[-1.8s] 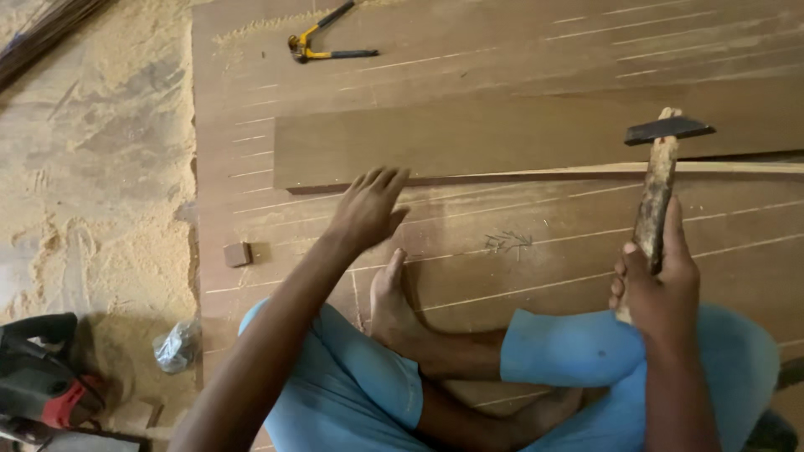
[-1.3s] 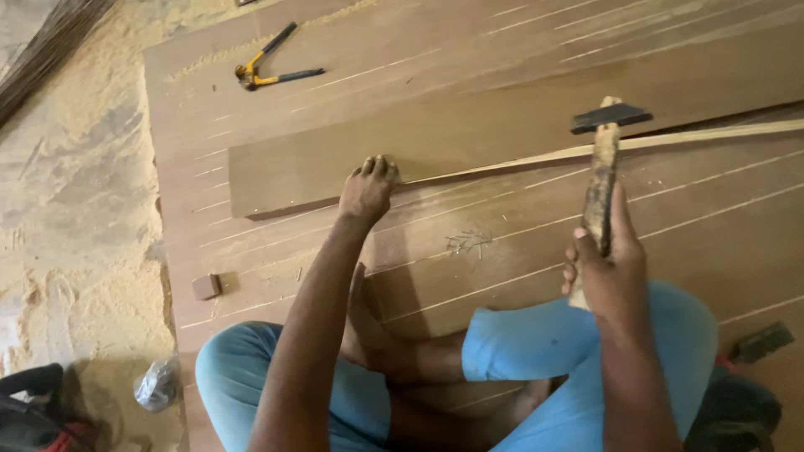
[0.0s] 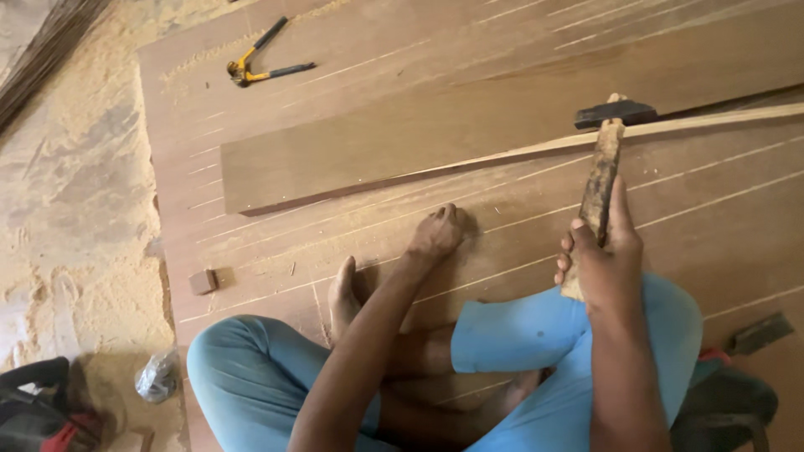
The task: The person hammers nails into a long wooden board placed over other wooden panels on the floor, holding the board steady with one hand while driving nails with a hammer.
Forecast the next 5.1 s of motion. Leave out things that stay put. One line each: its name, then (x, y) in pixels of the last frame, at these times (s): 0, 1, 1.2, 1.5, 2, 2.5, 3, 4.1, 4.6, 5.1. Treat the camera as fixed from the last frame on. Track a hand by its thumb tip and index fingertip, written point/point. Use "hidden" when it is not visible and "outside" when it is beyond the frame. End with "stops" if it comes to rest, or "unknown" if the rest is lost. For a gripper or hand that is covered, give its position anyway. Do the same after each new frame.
wooden-handled hammer: (598, 195) (553, 187) (533, 182) (429, 170) (406, 169) (413, 167) (530, 213) (511, 211) (513, 216) (522, 215)
dark metal hammer head: (616, 116) (554, 115) (530, 112) (409, 128) (386, 131) (395, 130) (560, 177) (547, 179) (546, 181) (554, 180)
thin wooden edge strip: (525, 153) (525, 153) (525, 153) (525, 153) (525, 153) (525, 153) (525, 163) (543, 167) (519, 172) (509, 165)
left hand: (459, 229)/(455, 218) (397, 164)/(406, 160) (399, 164)/(398, 143) (399, 164)/(389, 139) (398, 164)/(380, 135) (395, 167)/(377, 134) (399, 147)/(378, 105) (392, 141)/(379, 107) (398, 174)/(396, 132) (404, 179)/(402, 139)
right hand: (571, 224)/(618, 176) (537, 220)/(572, 173) (518, 221)/(552, 176) (441, 227)/(446, 176) (427, 223)/(416, 172) (427, 219)/(426, 167) (514, 222)/(508, 228) (497, 210)/(491, 213) (505, 212)/(496, 217) (506, 213)/(509, 212)

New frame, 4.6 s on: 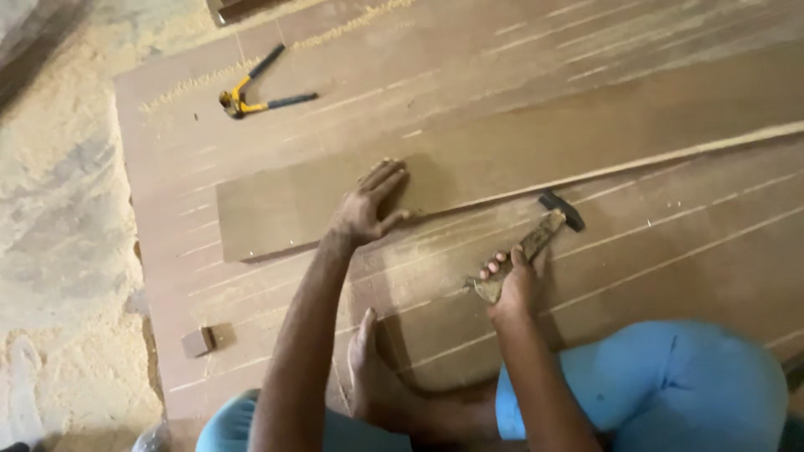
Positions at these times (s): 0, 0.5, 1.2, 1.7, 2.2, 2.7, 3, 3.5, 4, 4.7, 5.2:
wooden-handled hammer: (528, 247) (540, 248) (544, 248) (542, 233) (502, 203) (483, 233) (485, 246) (479, 258) (481, 219) (491, 232) (460, 229)
dark metal hammer head: (562, 210) (573, 212) (573, 217) (570, 201) (467, 161) (429, 243) (430, 258) (422, 279) (430, 229) (442, 232) (434, 178)
thin wooden edge strip: (523, 191) (514, 186) (512, 185) (513, 187) (461, 192) stops
right hand: (519, 244)/(510, 249) (522, 247)/(524, 244) (539, 242)/(527, 250) (539, 228)/(530, 235) (540, 264)/(528, 207) (524, 211)/(477, 238) (523, 226)/(482, 251) (521, 242)/(472, 268) (523, 208)/(477, 226) (548, 235)/(503, 216) (472, 286)/(486, 222)

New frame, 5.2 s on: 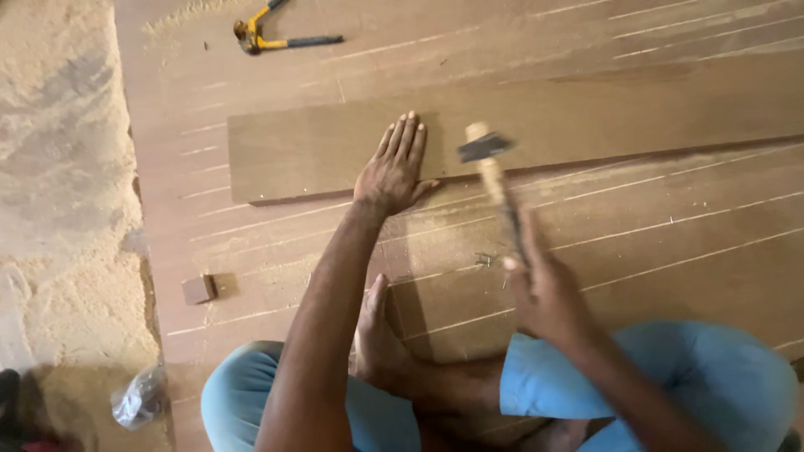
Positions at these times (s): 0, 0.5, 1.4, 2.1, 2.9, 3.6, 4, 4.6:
wooden-handled hammer: (502, 203) (492, 162) (549, 175) (498, 167) (605, 202) (532, 207) (524, 208) (499, 232)
dark metal hammer head: (484, 147) (478, 100) (570, 110) (491, 112) (610, 135) (517, 151) (512, 157) (437, 236)
long wooden board: (518, 124) (518, 124) (518, 124) (518, 124) (518, 124) (490, 121) (480, 128) (470, 134)
thin wooden edge strip: (528, 171) (528, 171) (528, 171) (528, 171) (528, 171) (501, 167) (494, 172) (491, 169)
left hand: (441, 179)/(421, 123) (441, 183)/(416, 125) (443, 184)/(419, 125) (439, 183)/(418, 120) (435, 185)/(421, 118) (412, 189)/(418, 115) (409, 193)/(421, 114) (397, 186)/(414, 126)
right hand: (506, 262)/(532, 200) (500, 228)/(520, 172) (514, 244)/(550, 207) (495, 226)/(518, 177) (583, 265)/(622, 216) (535, 263)/(553, 215) (526, 267)/(545, 219) (560, 220)/(502, 208)

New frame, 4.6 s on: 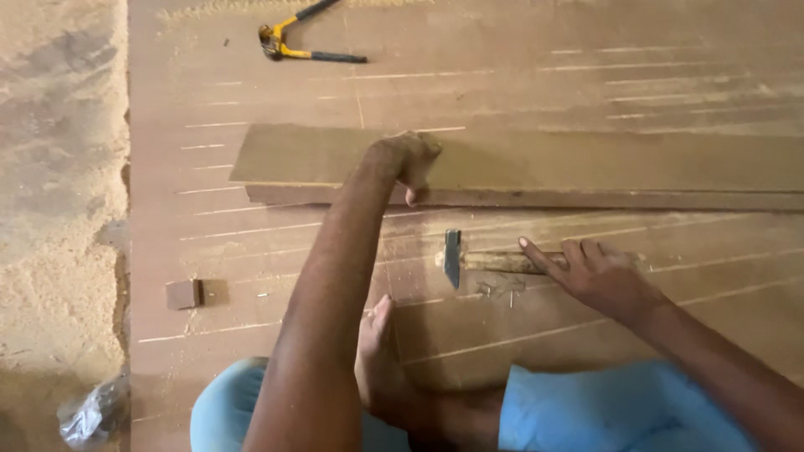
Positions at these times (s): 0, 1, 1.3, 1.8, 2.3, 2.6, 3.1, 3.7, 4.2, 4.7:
wooden-handled hammer: (515, 261) (520, 227) (520, 245) (535, 181) (524, 236) (521, 218) (522, 210) (520, 234) (531, 241) (577, 285)
dark metal hammer head: (452, 257) (459, 242) (461, 265) (476, 172) (464, 247) (462, 223) (463, 210) (458, 248) (476, 227) (565, 211)
long wooden board: (520, 166) (508, 159) (508, 159) (507, 159) (504, 158) (504, 158) (502, 159) (501, 158) (501, 158) (524, 150)
thin wooden edge strip: (528, 201) (515, 192) (515, 192) (515, 195) (511, 192) (511, 190) (510, 192) (509, 191) (509, 192) (525, 195)
left hand: (415, 202)/(436, 146) (418, 195)/(439, 148) (417, 196)/(437, 153) (420, 196)/(437, 151) (420, 192)/(437, 155) (419, 190)/(436, 154) (417, 191)/(435, 159) (421, 190)/(432, 155) (427, 195)/(444, 140) (435, 212)/(450, 141)
right hand: (574, 257)/(522, 239) (568, 215)/(566, 196) (571, 206)/(567, 194) (589, 183)/(588, 176) (573, 215)/(571, 206) (578, 202)/(569, 192) (570, 195)/(567, 182) (572, 214)/(576, 205) (591, 254)/(589, 239) (564, 334)/(555, 318)

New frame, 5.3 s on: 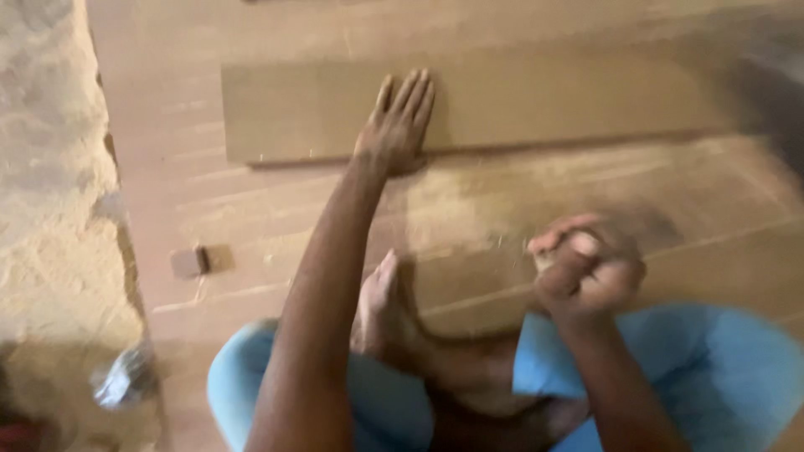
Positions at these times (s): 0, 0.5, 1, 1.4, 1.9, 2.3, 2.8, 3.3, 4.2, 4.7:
wooden-handled hammer: (653, 201) (590, 195) (615, 228) (614, 230) (481, 307) (467, 318) (467, 309) (489, 316) (493, 304) (472, 292)
dark metal hammer head: (769, 100) (477, 70) (477, 70) (461, 91) (407, 198) (412, 232) (422, 235) (439, 248) (466, 253) (452, 251)
left hand: (426, 161)/(428, 92) (433, 163)/(427, 85) (457, 82)/(460, 34) (442, 97)/(440, 93) (396, 204)/(414, 178) (400, 226)/(420, 197) (414, 233)/(426, 205) (422, 255)/(441, 216) (469, 293)/(489, 281) (497, 280)/(493, 291)
right hand: (556, 236)/(539, 240) (558, 241)/(555, 263) (583, 273)/(571, 288) (586, 267)/(574, 282) (500, 357)/(506, 367) (478, 362)/(478, 361) (481, 353)/(489, 352) (506, 357)/(501, 364) (489, 324)/(479, 316) (527, 302)/(535, 274)

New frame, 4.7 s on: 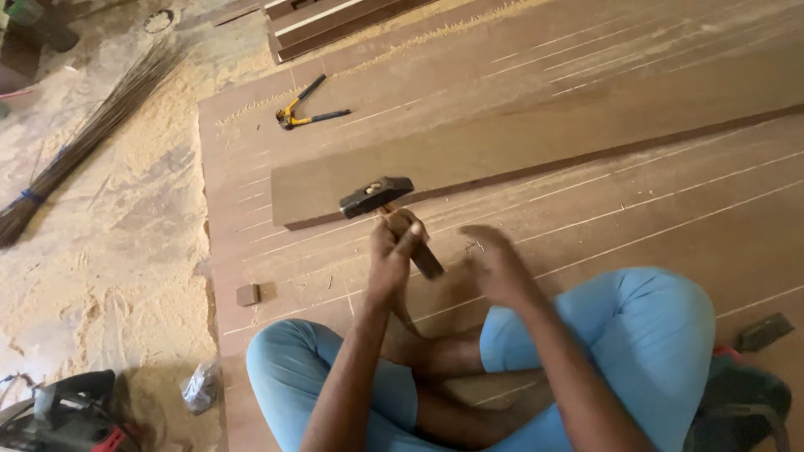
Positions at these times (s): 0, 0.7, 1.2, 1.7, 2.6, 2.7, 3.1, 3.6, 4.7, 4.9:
wooden-handled hammer: (404, 234) (415, 231) (309, 76) (410, 220) (395, 172) (384, 139) (411, 211) (477, 208) (427, 150) (414, 174)
dark metal hammer head: (376, 196) (415, 215) (252, 84) (407, 200) (385, 154) (367, 120) (404, 191) (458, 155) (417, 115) (400, 141)
left hand: (419, 223)/(420, 232) (427, 229)/(425, 232) (368, 110)/(368, 118) (421, 222)/(421, 211) (409, 181)/(413, 173) (400, 157)/(402, 147) (422, 227)/(422, 213) (474, 232)/(476, 203) (405, 194)/(391, 151) (402, 192)/(387, 149)
right hand: (469, 259)/(465, 233) (508, 233)/(507, 229) (516, 230)/(514, 228) (517, 231)/(515, 232) (516, 240)/(516, 238) (517, 237)/(516, 232) (509, 236)/(510, 232) (477, 251)/(478, 252) (438, 195)/(441, 156) (427, 205)/(431, 168)

